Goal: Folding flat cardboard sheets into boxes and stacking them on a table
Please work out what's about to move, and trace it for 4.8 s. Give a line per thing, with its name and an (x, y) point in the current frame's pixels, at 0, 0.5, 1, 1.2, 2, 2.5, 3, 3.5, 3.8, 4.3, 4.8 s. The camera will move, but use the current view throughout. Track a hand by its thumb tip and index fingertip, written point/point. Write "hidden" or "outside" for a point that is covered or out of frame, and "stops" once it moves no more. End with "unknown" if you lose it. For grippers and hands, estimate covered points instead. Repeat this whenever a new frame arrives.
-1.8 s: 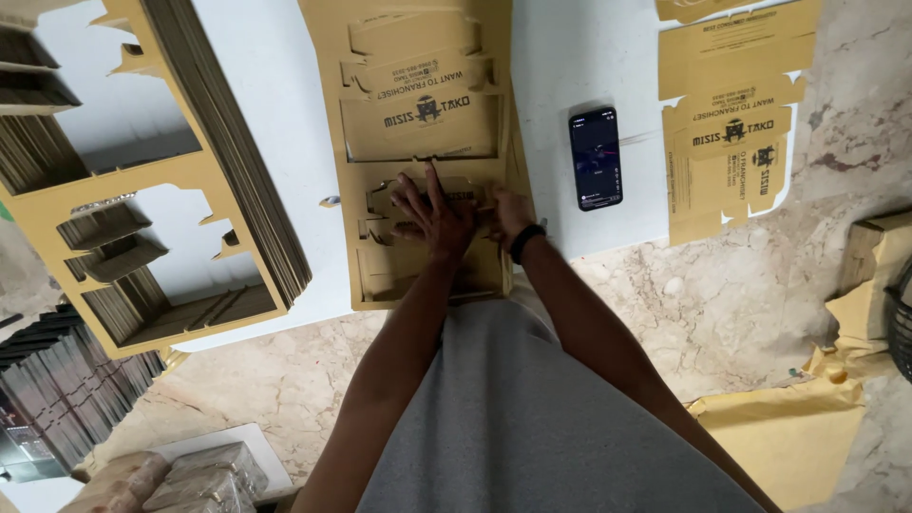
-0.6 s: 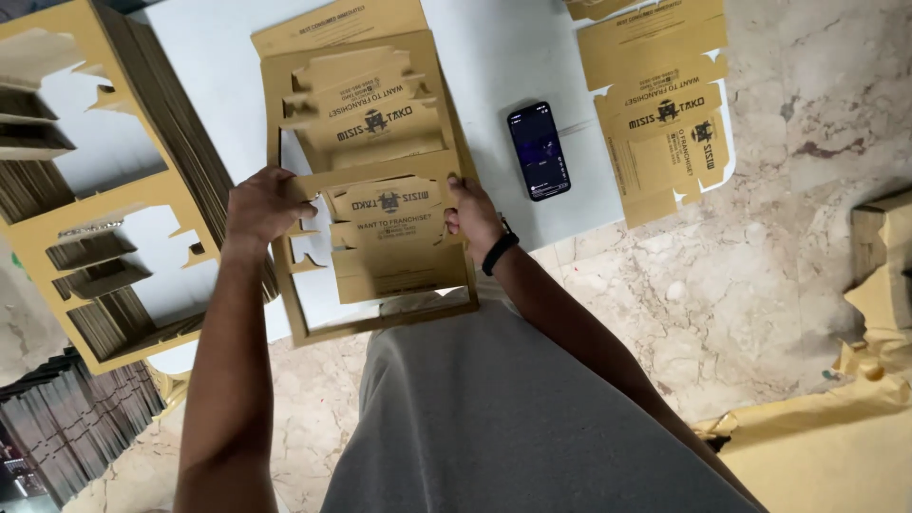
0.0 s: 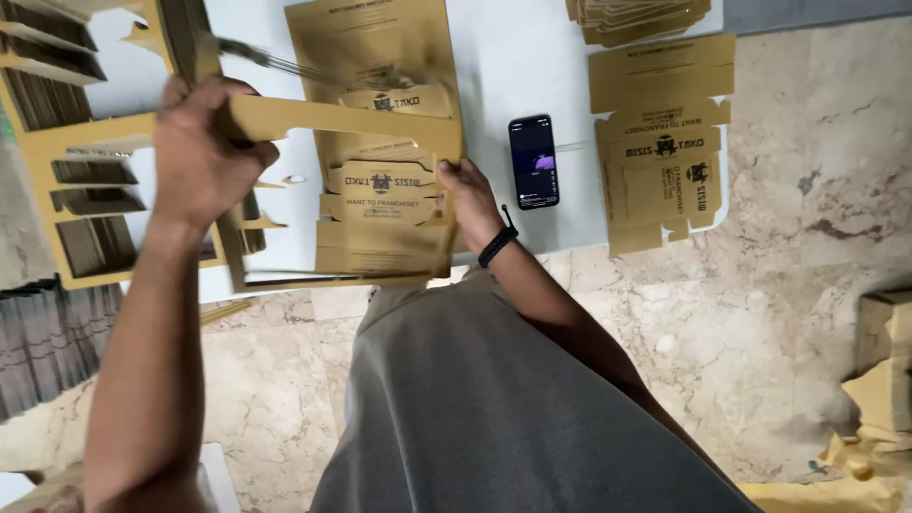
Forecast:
cardboard offcut frame: (335, 121) (213, 185) outside outside outside (151, 132) (162, 131) (152, 129) (144, 126) (115, 133) (115, 133)
left hand: (266, 153)/(255, 102) (140, 244)/(86, 170) outside outside outside (74, 152)/(59, 129) (104, 169)/(90, 136) (84, 160)/(76, 129) (70, 162)/(59, 120) (202, 225)/(203, 196) (335, 235)/(320, 231)
right hand: (439, 164)/(441, 172) (336, 188)/(343, 138) (104, 131)/(61, 57) outside (39, 101)/(7, 27) (191, 141)/(194, 105) (180, 137)/(195, 99) (175, 138)/(188, 100) (256, 156)/(256, 131) (460, 262)/(484, 261) (437, 260)/(467, 251)

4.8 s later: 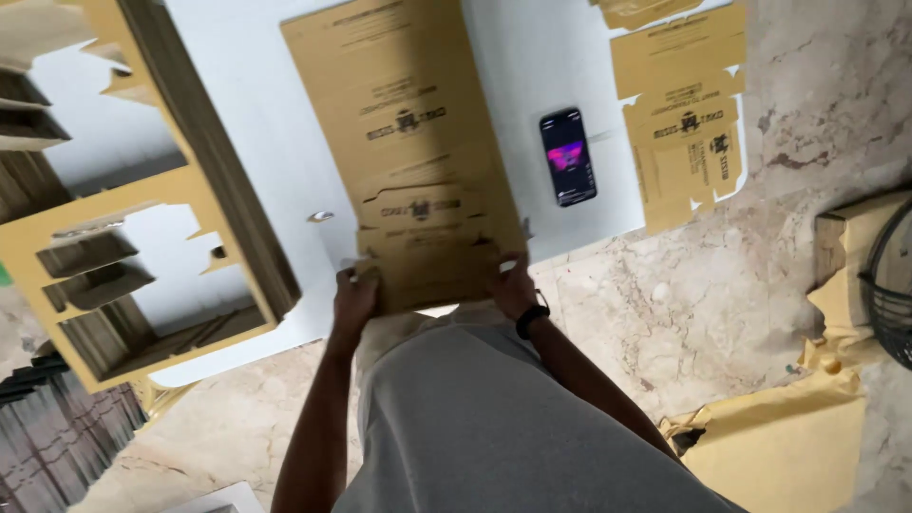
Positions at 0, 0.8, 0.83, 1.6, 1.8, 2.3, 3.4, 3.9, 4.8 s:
bunch of die-cut box blanks: (430, 245) (514, 241) (518, 241) outside outside outside hidden hidden hidden
bunch of printed cardboard sheets: (406, 150) (406, 150) (406, 150) (406, 150) (406, 150) (406, 150) (406, 150) (406, 150) (413, 167)
left hand: (378, 274)/(353, 270) (450, 316)/(492, 278) (459, 304)/(495, 269) (419, 284)/(393, 269) (399, 286)/(373, 285) (401, 293)/(386, 297) (401, 299)/(386, 293) (408, 298)/(386, 295) (398, 299)/(386, 292)
right hand: (480, 277)/(505, 261) (574, 236)/(562, 198) (574, 239)/(567, 212) outside outside (537, 242)/(535, 227) (520, 246)/(521, 230) (521, 244)/(523, 229) (524, 235)/(525, 225)

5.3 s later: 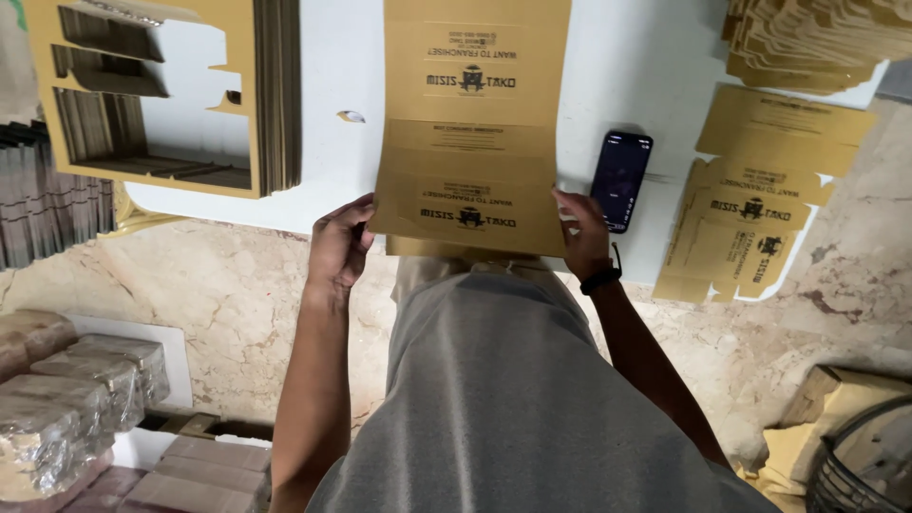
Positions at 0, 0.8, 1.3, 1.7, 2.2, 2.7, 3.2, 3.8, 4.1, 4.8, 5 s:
bunch of printed cardboard sheets: (473, 114) (466, 91) (461, 86) (469, 122) (473, 118) (470, 116) (471, 121) (476, 126) (466, 122) stops
left hand: (377, 205)/(374, 194) (404, 88)/(395, 90) (391, 96)/(392, 95) (355, 194)/(389, 192) (418, 211)/(408, 209) (410, 210)/(398, 206) (396, 201)/(386, 196) (395, 201)/(389, 195) (402, 195)/(388, 193) (408, 197)/(397, 209) (408, 194)/(399, 205)
right hand: (560, 215)/(556, 189) (559, 67)/(560, 84) (557, 75)/(557, 80) (588, 200)/(570, 191) (501, 216)/(503, 212) (399, 171)/(416, 198) (418, 184)/(423, 213) (386, 192)/(412, 215) (406, 188)/(415, 210) (413, 196)/(423, 215) (425, 193)/(424, 204)

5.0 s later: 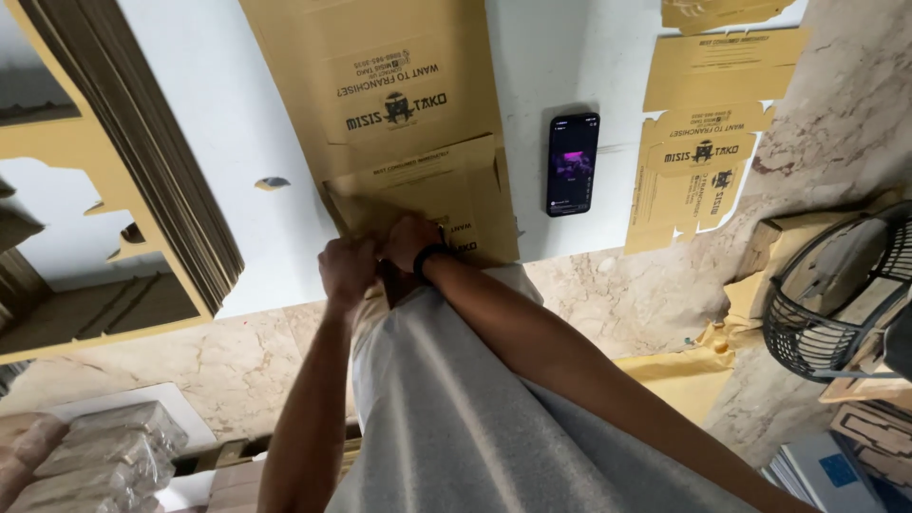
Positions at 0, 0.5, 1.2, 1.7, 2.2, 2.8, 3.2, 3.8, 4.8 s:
left hand: (371, 242)/(365, 251) (368, 262)/(360, 256) (370, 250)/(359, 253) (397, 277)/(365, 245) (377, 248)/(364, 251) (363, 226)/(367, 228) (377, 255)/(362, 240) (354, 232)/(345, 234) (489, 187)/(423, 140)
right hand: (389, 239)/(391, 247) (381, 247)/(399, 258) (398, 258)/(405, 263) (360, 244)/(372, 249) (385, 284)/(390, 284) (396, 260)/(402, 263) (396, 262)/(402, 259) (394, 263)/(413, 276) (490, 216)/(502, 227)

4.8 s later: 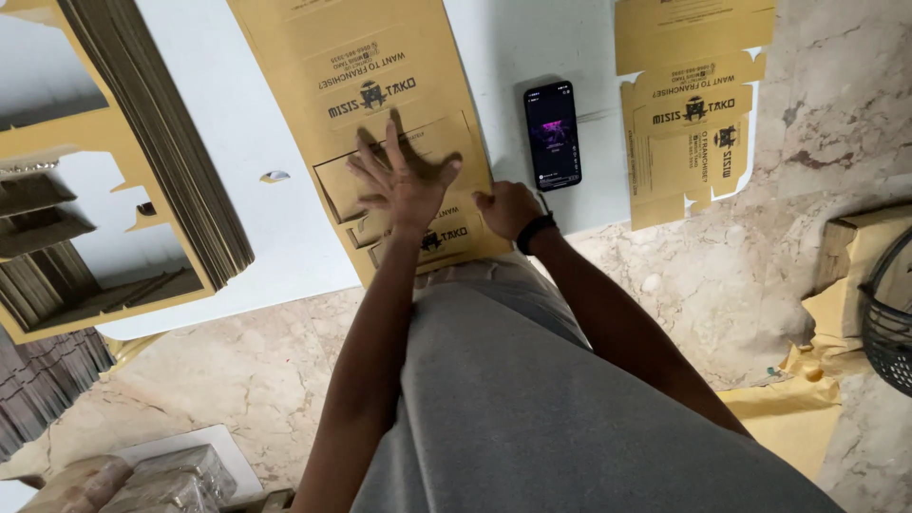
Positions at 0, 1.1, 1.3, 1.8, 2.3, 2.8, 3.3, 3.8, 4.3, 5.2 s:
left hand: (462, 158)/(388, 114) (466, 203)/(412, 141) (462, 208)/(414, 145) (464, 194)/(414, 137) (459, 220)/(422, 145) (461, 223)/(426, 143) (458, 222)/(425, 148) (450, 182)/(401, 146) (447, 182)/(401, 145) (442, 191)/(406, 148)
right hand: (473, 194)/(490, 208) (470, 184)/(488, 197) (474, 196)/(484, 206) (463, 185)/(487, 201) (481, 199)/(481, 198) (460, 155)/(479, 186) (482, 200)/(486, 212) (458, 185)/(473, 188) (468, 171)/(467, 197) (465, 162)/(456, 181)

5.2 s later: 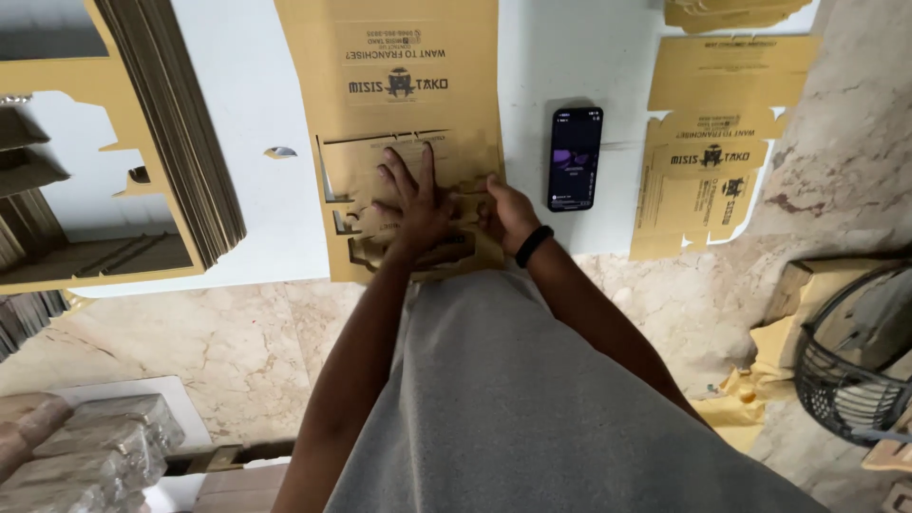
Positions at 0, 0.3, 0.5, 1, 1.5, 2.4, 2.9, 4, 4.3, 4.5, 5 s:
bunch of die-cut box blanks: (410, 200) (415, 201) (413, 195) (443, 165) (444, 167) (521, 265) outside outside stops
flat die-cut box blank: (730, 100) (730, 100) (730, 100) (730, 100) (730, 100) (730, 100) (730, 100) (722, 94) (698, 96) (709, 102) (901, 150)
left hand: (454, 196)/(424, 145) (446, 290)/(426, 269) (438, 237)/(425, 227) (439, 166)/(423, 173) (429, 175)/(422, 171) (440, 298)/(430, 299) (435, 228)/(446, 208) (423, 265)/(419, 246) (415, 269)/(416, 245) (420, 267)/(422, 244) (424, 267)/(419, 246)
right hand: (484, 173)/(470, 188) (489, 167)/(474, 180) (502, 153)/(468, 172) (429, 164)/(432, 144) (445, 192)/(464, 200) (604, 298)/(595, 224) outside (708, 152)/(728, 178) (675, 144)/(710, 173) (708, 144)/(727, 167) outside

